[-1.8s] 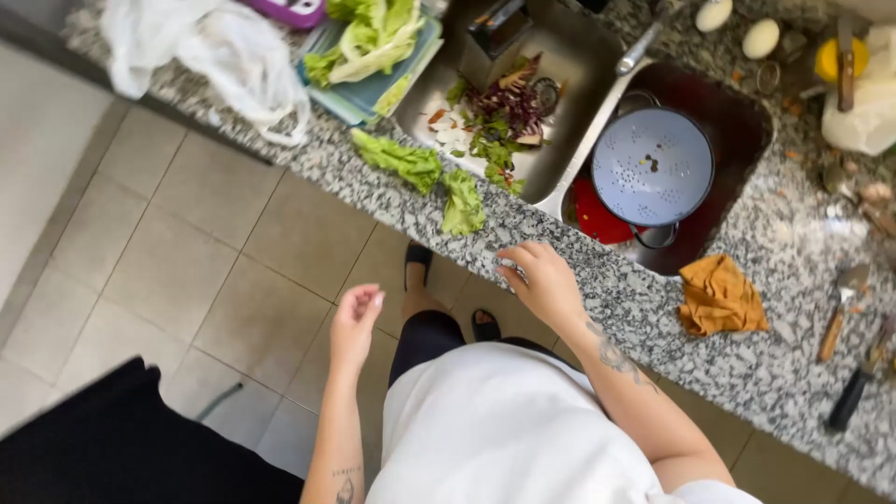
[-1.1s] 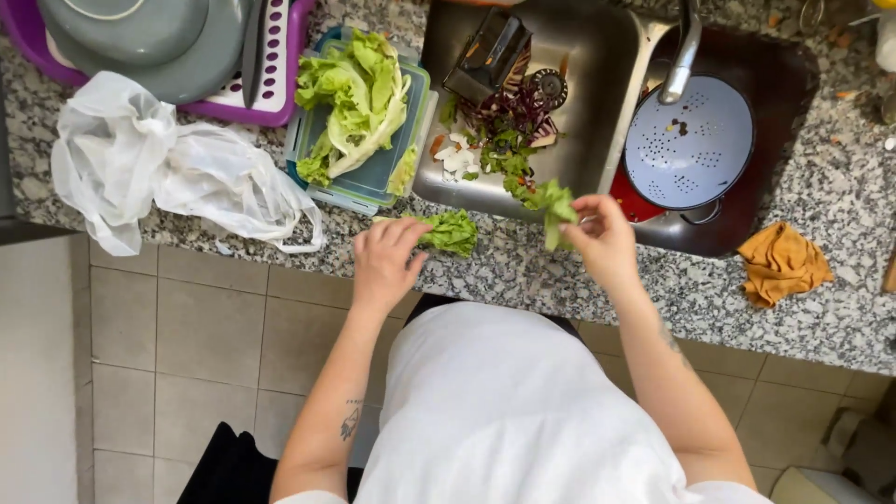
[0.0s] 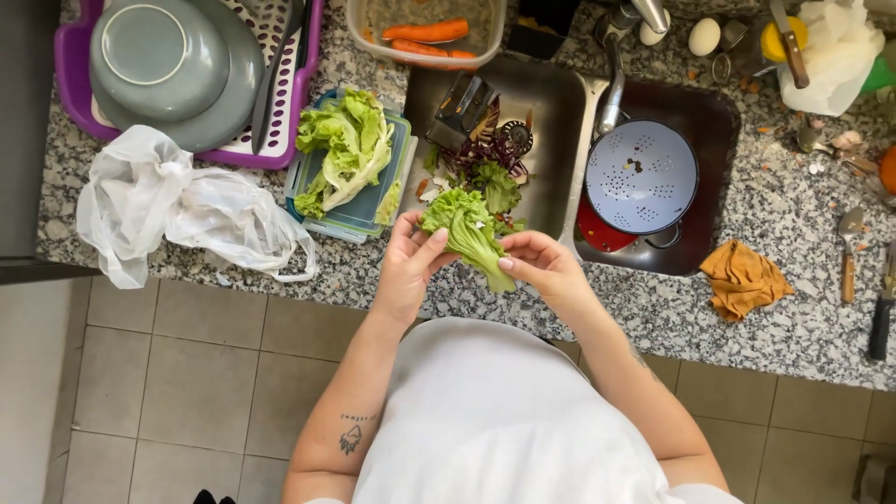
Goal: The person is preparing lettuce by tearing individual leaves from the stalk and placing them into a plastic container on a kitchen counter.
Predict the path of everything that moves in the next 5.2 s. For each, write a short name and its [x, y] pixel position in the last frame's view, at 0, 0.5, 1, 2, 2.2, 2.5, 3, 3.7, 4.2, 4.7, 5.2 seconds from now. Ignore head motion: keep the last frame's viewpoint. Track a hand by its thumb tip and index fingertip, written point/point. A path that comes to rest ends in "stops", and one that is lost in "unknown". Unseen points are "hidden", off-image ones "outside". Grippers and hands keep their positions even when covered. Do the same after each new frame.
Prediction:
long frilly lettuce leaf: [468, 232] [491, 226] [533, 249] [509, 270] [521, 278] [644, 236] [649, 211] [621, 201] [670, 222] [646, 231] [631, 245]
pale lettuce scrap: [388, 203] [388, 203] [388, 203] [388, 203] [388, 203] [388, 203] [388, 203] [388, 203] [388, 203] [395, 194] [467, 183]
left hand: [441, 231]/[434, 219] [481, 262]/[459, 228] [497, 282]/[473, 205] [515, 253]/[498, 262] [518, 246]/[504, 257] [522, 182]/[490, 150] [593, 272]/[570, 234] [562, 246]/[552, 253] [518, 225]/[512, 171] [403, 204]/[384, 190] [489, 199]/[450, 147]
right hand: [500, 263]/[498, 241] [494, 251]/[506, 229] [537, 260]/[521, 239] [508, 274]/[498, 279] [532, 284]/[523, 281] [653, 226]/[646, 219] [647, 203]/[649, 193] [630, 198]/[622, 200] [682, 222]/[691, 235] [658, 230]/[665, 237] [642, 236]/[653, 241]

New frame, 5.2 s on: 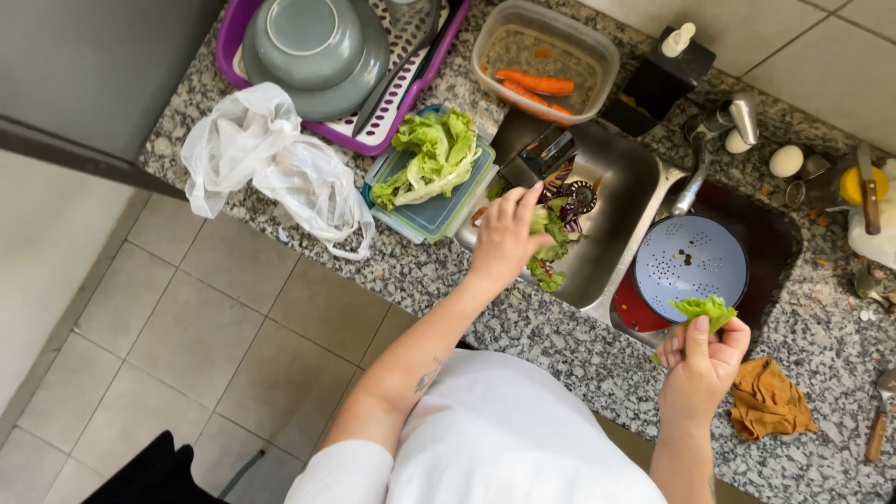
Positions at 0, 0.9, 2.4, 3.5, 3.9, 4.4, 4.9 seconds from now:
head of green lettuce: [434, 155] [434, 155] [409, 128] [412, 146] stops
long frilly lettuce leaf: [703, 312] [446, 266] [382, 187] stops
narrow wilted lettuce leaf: hidden hidden [437, 193] [419, 228] [426, 254] [580, 169] [571, 183]
left hand: [556, 240]/[537, 184] [425, 206]/[421, 189] [373, 151]/[385, 149] [400, 242]/[419, 194] [410, 234]/[417, 214] [384, 176]/[383, 166] [386, 154]/[389, 134]
right hand: [699, 316]/[708, 323] [464, 305]/[469, 267] [462, 206]/[457, 188] [420, 221]/[420, 213] [429, 252]/[420, 246] [494, 213]/[544, 185] [444, 186]/[471, 168]

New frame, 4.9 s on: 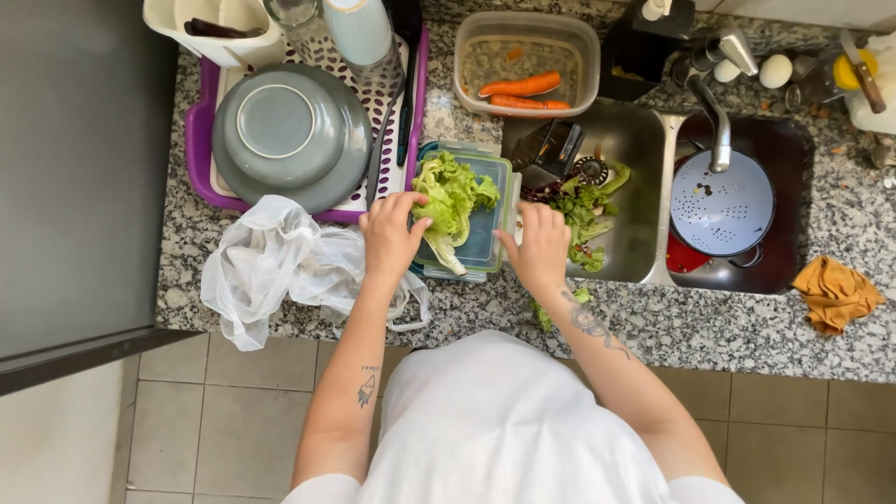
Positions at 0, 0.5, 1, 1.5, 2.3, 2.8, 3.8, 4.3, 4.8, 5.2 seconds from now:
head of green lettuce: [449, 202] [469, 195] [491, 202] [522, 166] [520, 171] [503, 216] [495, 196] [480, 189] [456, 202] [516, 121]
torn green lettuce leaf: hidden hidden hidden hidden hidden hidden hidden hidden [428, 234] [363, 284]
left hand: [429, 222]/[425, 203] [429, 177]/[418, 154] [464, 196]/[455, 152] [486, 235]/[471, 180] [464, 238]/[498, 203] [500, 245]/[532, 184] [513, 217]/[508, 227] [514, 244]/[496, 239] [486, 256]/[473, 277] [461, 273]/[447, 292]
right hand: [498, 230]/[520, 204] [503, 242]/[498, 227] [573, 237]/[551, 223] [565, 209]/[547, 208] [550, 242]/[548, 219] [533, 253]/[539, 209] [542, 208]/[530, 193] [516, 209]/[517, 195] [494, 228]/[489, 207] [567, 162]/[561, 144]

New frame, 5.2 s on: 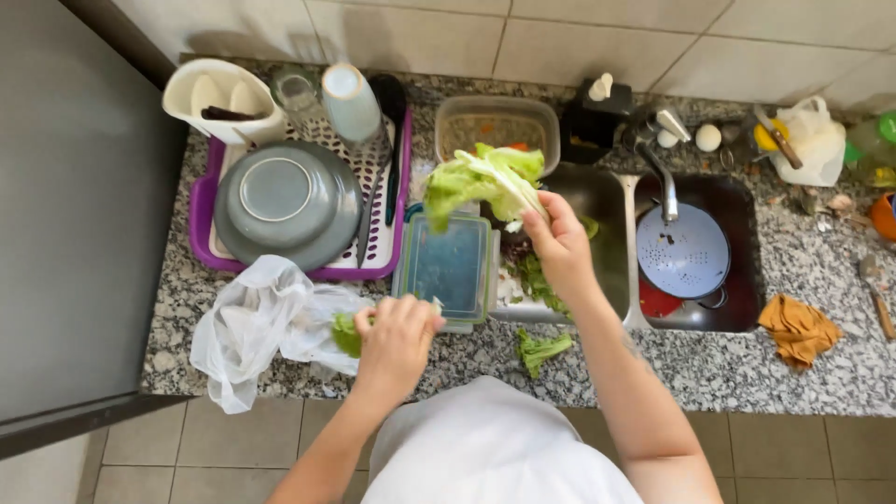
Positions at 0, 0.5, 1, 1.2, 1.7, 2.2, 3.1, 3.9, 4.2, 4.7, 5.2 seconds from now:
head of green lettuce: [484, 182] [464, 222] [476, 266] [484, 264] [487, 278] [428, 315] [463, 259] [429, 266] [445, 269] [456, 277] [475, 275]
torn green lettuce leaf: [350, 332] [388, 334] stops
left hand: [442, 317]/[429, 337] [478, 277]/[453, 220] [478, 263]/[482, 249] [476, 313]/[507, 219] [497, 285]/[502, 265] [488, 344]/[475, 343] [434, 238]/[442, 237] [419, 286]/[380, 248] [449, 276]/[449, 248] [456, 254]/[464, 256] [457, 274]/[456, 230]
right hand: [530, 215]/[523, 200] [522, 241]/[504, 226] [492, 326]/[497, 279] [496, 291]/[495, 279] [496, 312]/[505, 286] [497, 371]/[509, 351] [483, 295]/[501, 239] [453, 271]/[456, 266] [465, 259]/[460, 258] [466, 253]/[465, 241] [497, 267]/[497, 239]

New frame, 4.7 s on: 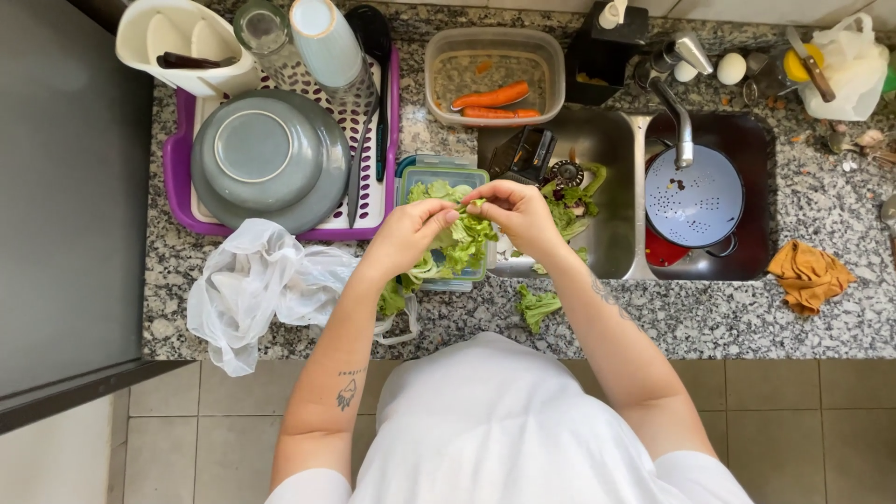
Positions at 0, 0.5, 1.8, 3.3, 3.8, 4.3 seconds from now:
head of green lettuce: [455, 235] [476, 233] [420, 258] [480, 211] [507, 204] [497, 233]
ruffled lettuce piece: hidden hidden hidden [406, 257] [394, 258] [381, 259]
left hand: [455, 211]/[464, 212] [456, 232]/[454, 184] [420, 243]/[420, 238] [383, 260]/[398, 236] [441, 262]/[456, 238] [505, 248]/[494, 215]
right hand: [465, 209]/[464, 195] [499, 223]/[498, 192] [431, 273]/[431, 242] [506, 219]/[504, 214] [541, 217]/[529, 206] [505, 274]/[519, 221]

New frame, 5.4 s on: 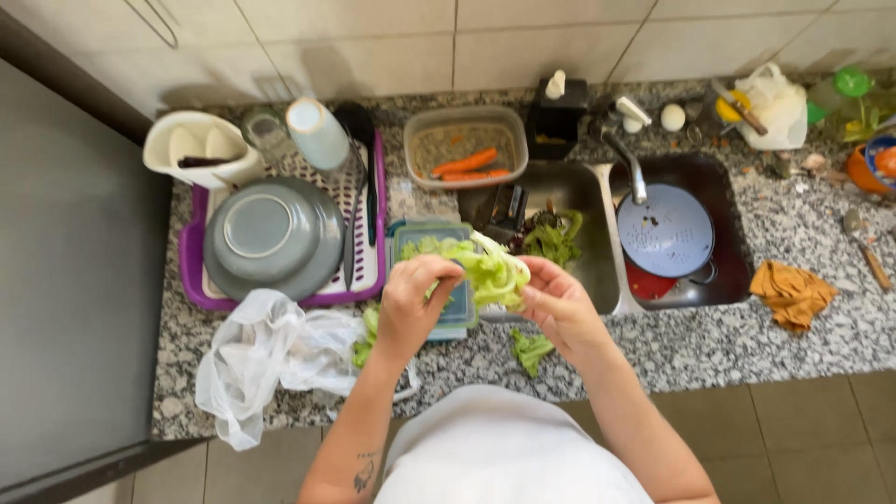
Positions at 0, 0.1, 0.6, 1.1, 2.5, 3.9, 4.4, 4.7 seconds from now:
head of green lettuce: [490, 272] [491, 271] [560, 271] [605, 277] hidden hidden hidden hidden
light green lettuce strip: [437, 251] [439, 248] [461, 244] [481, 241] [460, 234] stops
left hand: [462, 277]/[465, 274] [460, 274]/[461, 267] [484, 288]/[488, 272] [559, 290]/[554, 271] outside outside stops
right hand: [523, 292]/[516, 261] [523, 299]/[516, 262] [553, 313]/[549, 275] [608, 311]/[604, 281] unknown

